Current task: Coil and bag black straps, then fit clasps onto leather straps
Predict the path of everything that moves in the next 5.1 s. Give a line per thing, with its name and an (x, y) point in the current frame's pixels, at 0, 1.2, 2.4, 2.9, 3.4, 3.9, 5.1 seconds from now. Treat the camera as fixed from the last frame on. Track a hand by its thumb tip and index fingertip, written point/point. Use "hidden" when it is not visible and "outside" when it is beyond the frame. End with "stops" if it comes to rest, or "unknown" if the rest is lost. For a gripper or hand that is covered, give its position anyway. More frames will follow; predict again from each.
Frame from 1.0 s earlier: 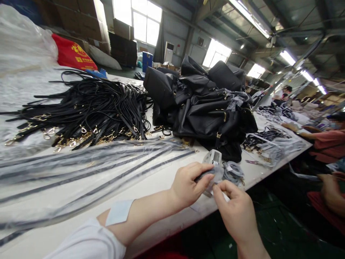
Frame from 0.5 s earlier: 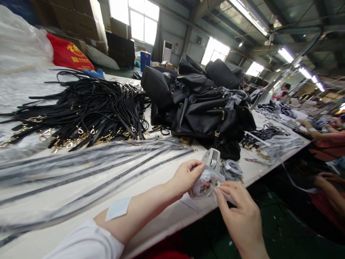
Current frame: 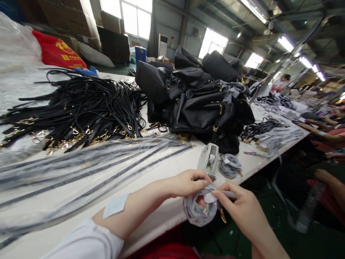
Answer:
coiled strap in clear plastic sleeve: (200, 205) (210, 202) (208, 204) (205, 193) (207, 200) (210, 195) (205, 192)
white paper band: (212, 196) (221, 185) (209, 192) (210, 187) (215, 196) (213, 189) (208, 187)
left hand: (214, 186)/(215, 190) (218, 191)/(216, 199) (213, 200)/(211, 187) (212, 198)/(217, 188) (218, 203)/(220, 193) (218, 196)/(217, 185) (217, 192)/(216, 184)
right hand: (214, 191)/(217, 199) (212, 184)/(206, 187) (212, 193)/(210, 194) (220, 198)/(208, 186) (224, 208)/(216, 196) (253, 188)/(252, 184) (207, 188)/(208, 195)

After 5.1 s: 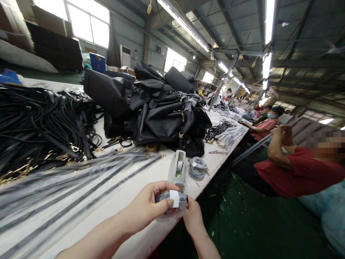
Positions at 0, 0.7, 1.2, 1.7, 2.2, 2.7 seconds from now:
coiled strap in clear plastic sleeve: (171, 205) (174, 198) (173, 196) (174, 202) (181, 204) (194, 206)
white paper band: (174, 199) (177, 193) (176, 192) (178, 200) (180, 205) (192, 194)
left hand: (178, 203)/(180, 193) (178, 200)/(181, 186) (177, 198)/(179, 186) (175, 199)/(180, 195) (177, 196)/(185, 195) (173, 185)/(174, 177)
right hand: (176, 199)/(178, 207) (183, 204)/(182, 209) (177, 199)/(179, 214) (171, 199)/(170, 209) (179, 205)/(180, 223) (195, 198)/(194, 190)

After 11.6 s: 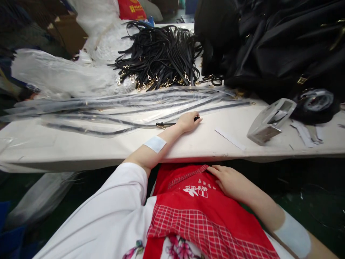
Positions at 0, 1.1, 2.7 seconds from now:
left hand: (201, 119)/(198, 118) (201, 120)/(199, 118) (217, 178)/(217, 173)
right hand: (218, 177)/(206, 168) (211, 176)/(208, 178) (225, 162)/(217, 161)

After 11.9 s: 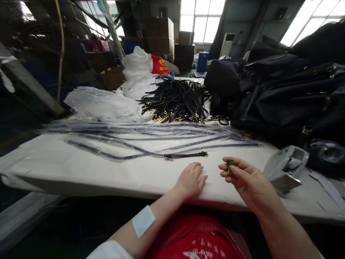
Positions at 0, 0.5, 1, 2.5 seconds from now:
small green sprig: (229, 165) (228, 182) hidden hidden
right hand: (229, 166)/(225, 159) (226, 189)/(220, 179) (227, 249)/(222, 253) (233, 196)/(230, 184)

